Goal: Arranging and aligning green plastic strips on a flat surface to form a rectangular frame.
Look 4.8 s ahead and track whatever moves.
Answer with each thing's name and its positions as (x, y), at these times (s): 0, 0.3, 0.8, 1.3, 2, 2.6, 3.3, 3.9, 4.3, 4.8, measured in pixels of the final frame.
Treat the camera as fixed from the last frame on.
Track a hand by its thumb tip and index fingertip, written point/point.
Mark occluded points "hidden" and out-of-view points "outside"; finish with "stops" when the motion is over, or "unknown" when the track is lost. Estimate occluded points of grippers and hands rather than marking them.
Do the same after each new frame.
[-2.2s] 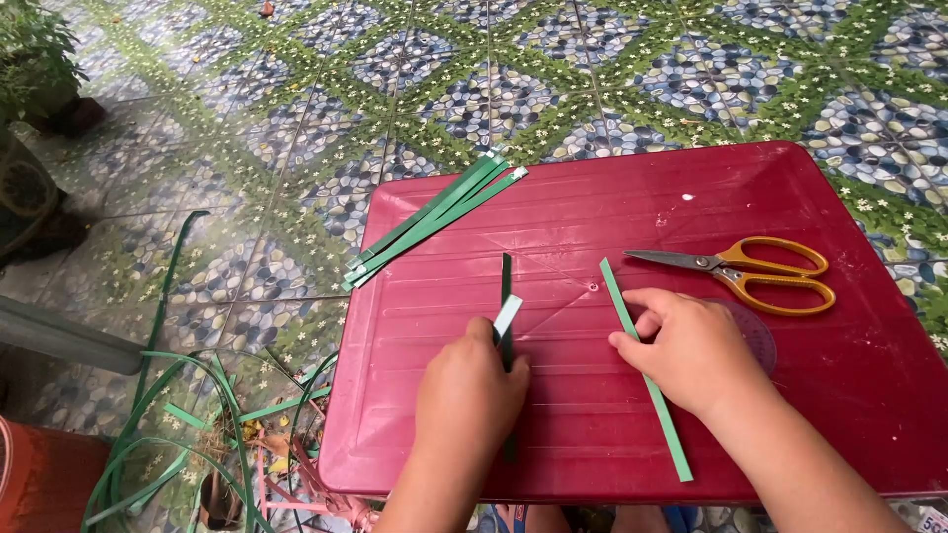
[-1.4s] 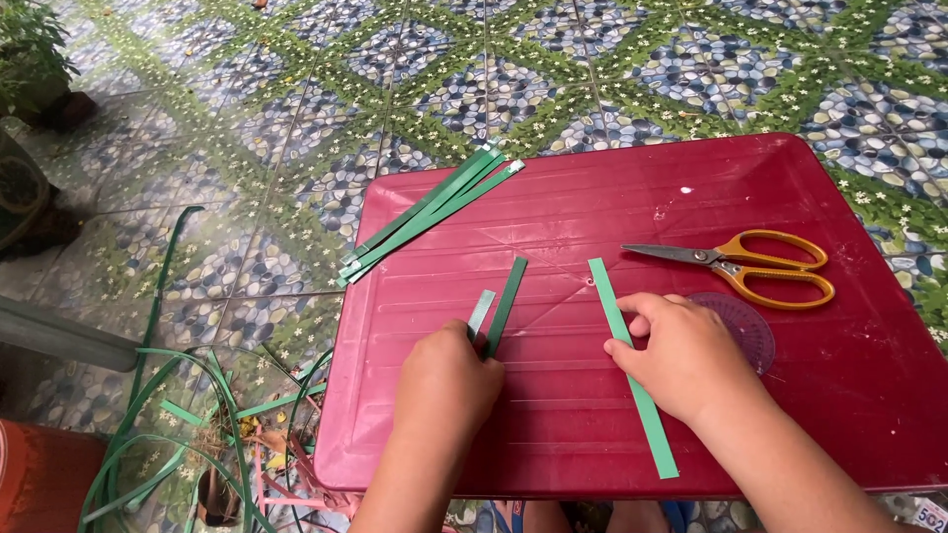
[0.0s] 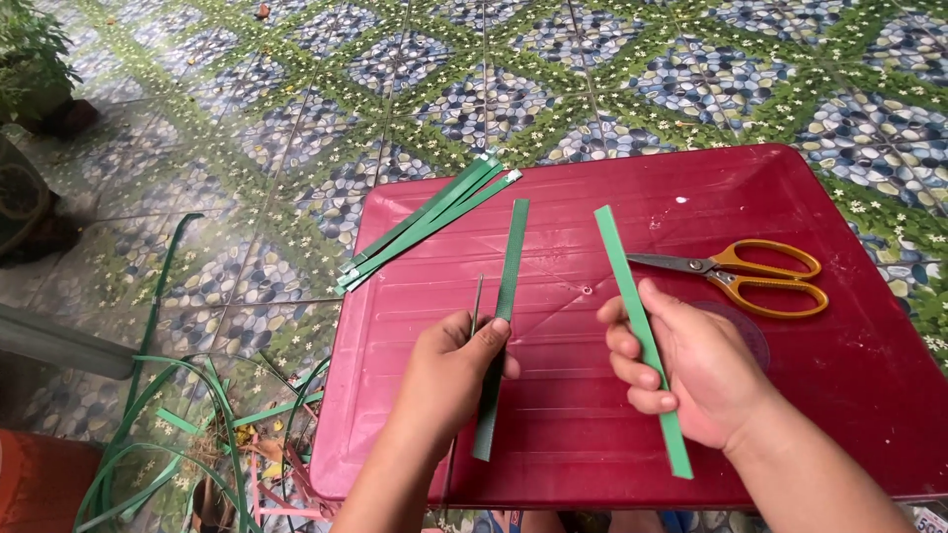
light green plastic strip: (643, 336) (636, 346) (633, 355) (632, 353) (637, 351) (634, 352) (634, 351) (627, 349) (611, 339) (606, 339)
dark green plastic strip: (502, 326) (515, 334) (529, 338) (533, 346) (507, 340) (492, 339) (541, 341) (527, 347) stops
dark green plastic strip: (465, 378) (487, 334) (501, 386) (504, 387) (519, 413) (513, 413) (512, 391) stops
dark green plastic strip: (465, 378) (487, 334) (501, 386) (504, 387) (519, 413) (513, 413) (512, 391) stops
left hand: (504, 323)/(494, 347) (520, 326)/(518, 343) (525, 319)/(545, 342) (535, 339)/(549, 346) (513, 327)/(504, 363) (506, 326)/(489, 361) (541, 321)/(539, 336) (528, 319)/(537, 325) (528, 319)/(537, 329) (531, 319)/(529, 338)
right hand: (642, 283)/(602, 318) (626, 332)/(566, 332) (612, 325)/(557, 344) (617, 341)/(561, 346) (623, 331)/(567, 345) (632, 319)/(566, 342) (634, 317)/(574, 339) (619, 312)/(569, 317) (604, 314)/(593, 321) (596, 327)/(595, 334)

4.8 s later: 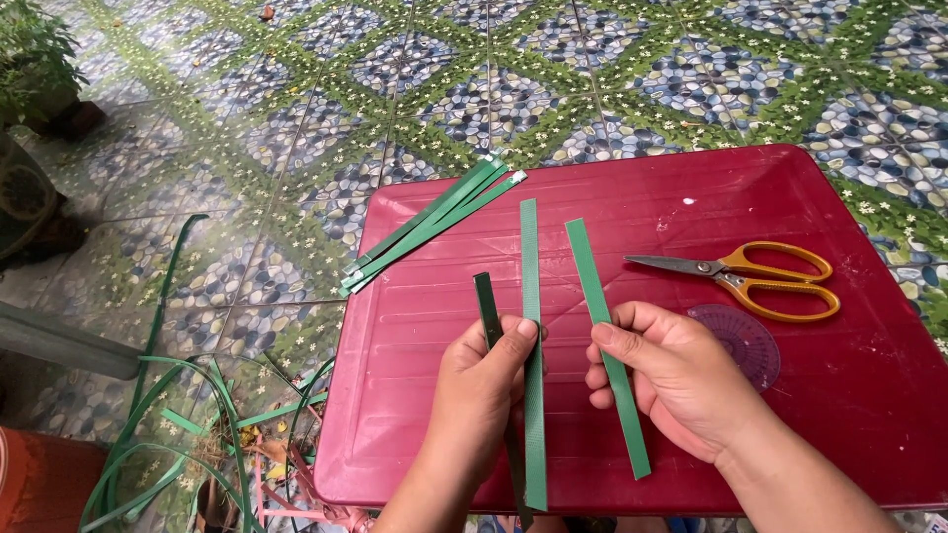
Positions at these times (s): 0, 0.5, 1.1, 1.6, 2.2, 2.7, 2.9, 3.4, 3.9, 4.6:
light green plastic strip: (607, 343) (606, 345) (605, 348) (626, 364) stops
dark green plastic strip: (533, 351) (529, 351) (528, 368) (489, 377) (485, 374) stops
dark green plastic strip: (507, 397) (506, 397) (504, 400) (461, 340) (459, 333) (451, 338) (447, 336) (455, 333) (536, 365) (564, 295)
dark green plastic strip: (507, 397) (506, 397) (504, 400) (461, 340) (459, 333) (451, 338) (447, 336) (455, 333) (536, 365) (564, 298)
orange-handled scissors: (730, 272) (730, 272) (730, 272) (730, 272) (730, 272) (730, 272) (730, 278) (758, 256) stops
left hand: (531, 323)/(529, 343) (533, 323)/(523, 337) (526, 347)/(546, 324) (489, 352)/(479, 347) (489, 378)/(474, 333) (484, 365)/(472, 328) (480, 352)/(466, 327) (458, 343)/(471, 341) (523, 384)/(557, 347) (466, 311)/(469, 300)
right hand: (597, 331)/(596, 338) (600, 331)/(592, 335) (600, 338)/(592, 336) (624, 349)/(631, 331) (626, 372)/(622, 320) (624, 357)/(624, 308) (704, 292)/(709, 257) (745, 264)/(763, 239) (573, 363)/(556, 330) (669, 287)/(663, 292)

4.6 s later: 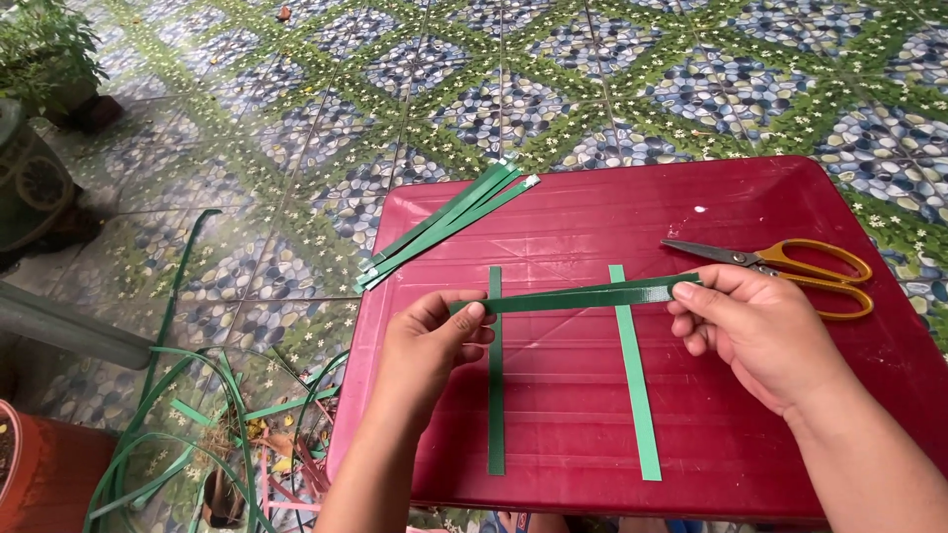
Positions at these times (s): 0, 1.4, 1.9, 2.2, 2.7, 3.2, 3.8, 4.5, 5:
dark green plastic strip: (575, 298) (569, 293) (568, 295) (569, 293) (559, 302) (571, 345) (562, 416) (535, 404) (540, 410)
dark green plastic strip: (575, 301) (574, 311) (578, 320) (580, 343) (560, 354) (386, 410) (430, 416) (410, 416) (419, 422)
left hand: (479, 310)/(481, 300) (477, 311)/(475, 292) (468, 302)/(462, 291) (459, 295)/(462, 293) (449, 295)/(451, 281) (377, 288)/(396, 289) (568, 441)/(567, 395) (524, 414)/(544, 399) (543, 405)/(540, 408)
right hand: (679, 293)/(673, 297) (676, 296)/(666, 287) (675, 289)/(667, 291) (678, 287)/(667, 290) (671, 318)/(662, 323) (683, 346)/(683, 372) (653, 406)/(682, 438) (634, 382)/(659, 350) (652, 383)/(659, 365)

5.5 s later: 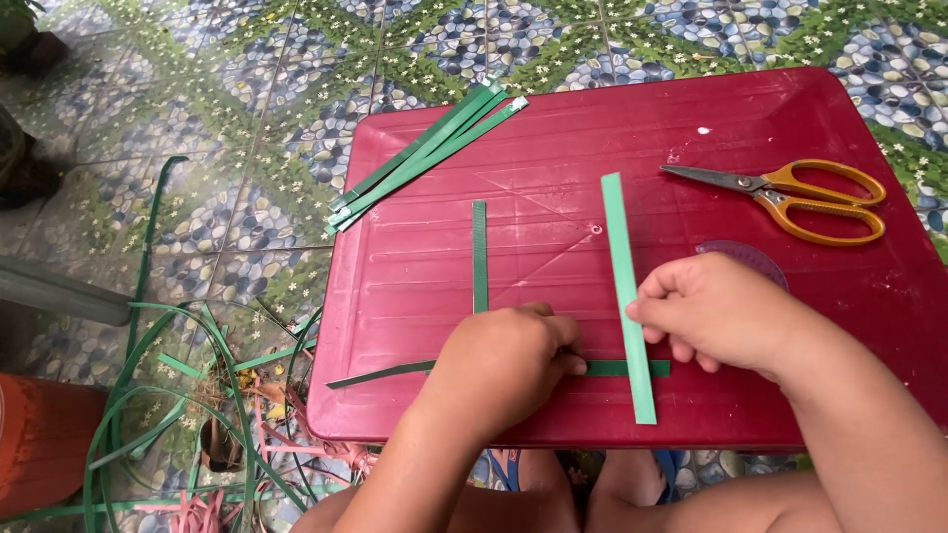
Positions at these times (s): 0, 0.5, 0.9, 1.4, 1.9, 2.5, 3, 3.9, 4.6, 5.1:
dark green plastic strip: (560, 367) (560, 373) (560, 373) (560, 373) (560, 373) (565, 371) (592, 372) stops
dark green plastic strip: (436, 364) (351, 363) (345, 366) (347, 357) (339, 359) (358, 364) (369, 370) (364, 361) (359, 368) (365, 370)
left hand: (575, 361)/(561, 358) (491, 315)/(485, 307) (479, 346)/(479, 302) (480, 342)/(481, 302) (480, 337)/(480, 305) (504, 362)/(488, 315) (514, 334)/(517, 312) (503, 340)/(499, 287) (504, 360)/(496, 289) (513, 364)/(506, 281)
right hand: (635, 308)/(648, 334) (623, 317)/(632, 335) (622, 312)/(634, 332) (638, 311)/(636, 319) (627, 296)/(632, 313) (608, 326)/(644, 321) (616, 330)/(646, 314) (628, 315)/(643, 306) (633, 321)/(636, 302) (623, 321)/(623, 301)

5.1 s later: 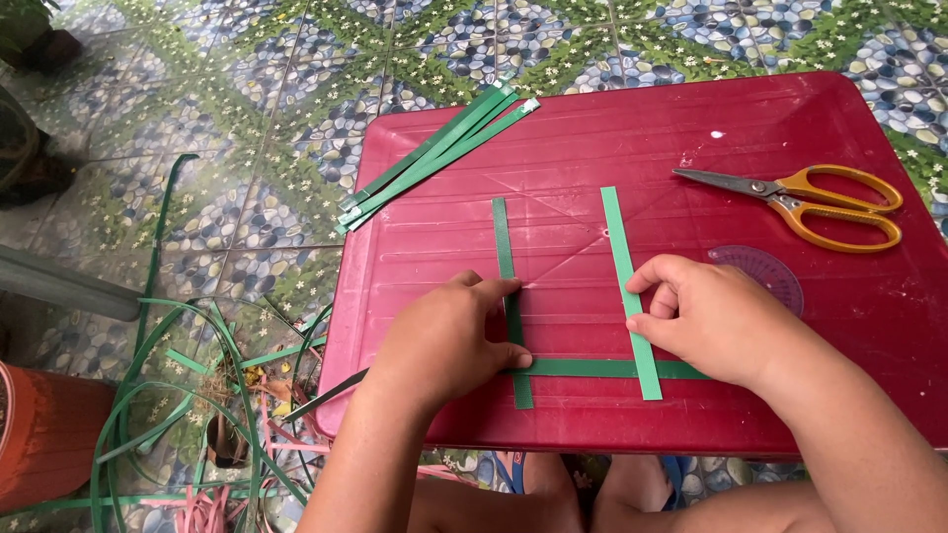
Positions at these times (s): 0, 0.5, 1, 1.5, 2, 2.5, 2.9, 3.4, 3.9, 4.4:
light green plastic strip: (630, 290) (625, 289) (618, 288) (634, 289) (640, 289) (641, 288) (643, 289) (661, 287) stops
dark green plastic strip: (375, 366) (375, 363) (376, 363) (371, 365) (361, 375) (344, 382) (354, 373) stops
left hand: (523, 362)/(516, 279) (523, 352)/(507, 273) (524, 348)/(506, 270) (525, 361)/(507, 267) (512, 353)/(504, 272) (494, 347)/(497, 271) (511, 360)/(506, 273) (509, 362)/(502, 272) stops
right hand: (633, 321)/(633, 302) (627, 319)/(627, 298) (617, 320)/(616, 292) (636, 326)/(626, 285) (644, 323)/(634, 286) (647, 322)/(635, 287) (650, 322)/(640, 287) (672, 327)/(664, 284) (668, 333)/(654, 260) (667, 332)/(655, 261)

